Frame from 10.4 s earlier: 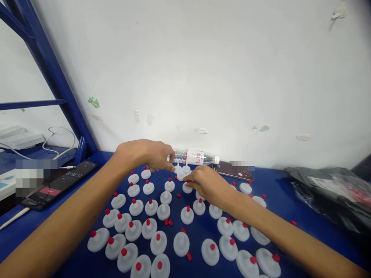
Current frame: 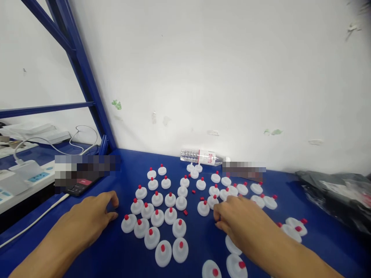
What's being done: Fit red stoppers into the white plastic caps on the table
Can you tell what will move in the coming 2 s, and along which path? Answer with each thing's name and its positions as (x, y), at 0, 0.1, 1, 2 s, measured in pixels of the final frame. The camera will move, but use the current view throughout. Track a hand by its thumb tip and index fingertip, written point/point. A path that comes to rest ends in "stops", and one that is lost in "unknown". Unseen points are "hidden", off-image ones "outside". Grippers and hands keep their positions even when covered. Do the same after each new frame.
small red stopper: (202, 198) (202, 198) (201, 199) (193, 180)
right hand: (227, 220)/(221, 227) (232, 219)/(221, 228) (206, 204)/(204, 214) (191, 180)/(189, 185)

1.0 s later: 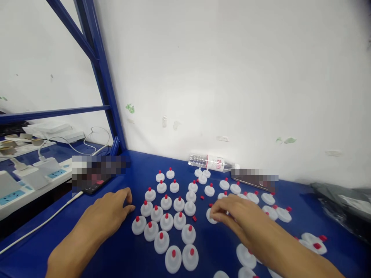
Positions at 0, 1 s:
small red stopper: (210, 205) (202, 185)
right hand: (216, 210)/(214, 221) (201, 185)/(199, 190)

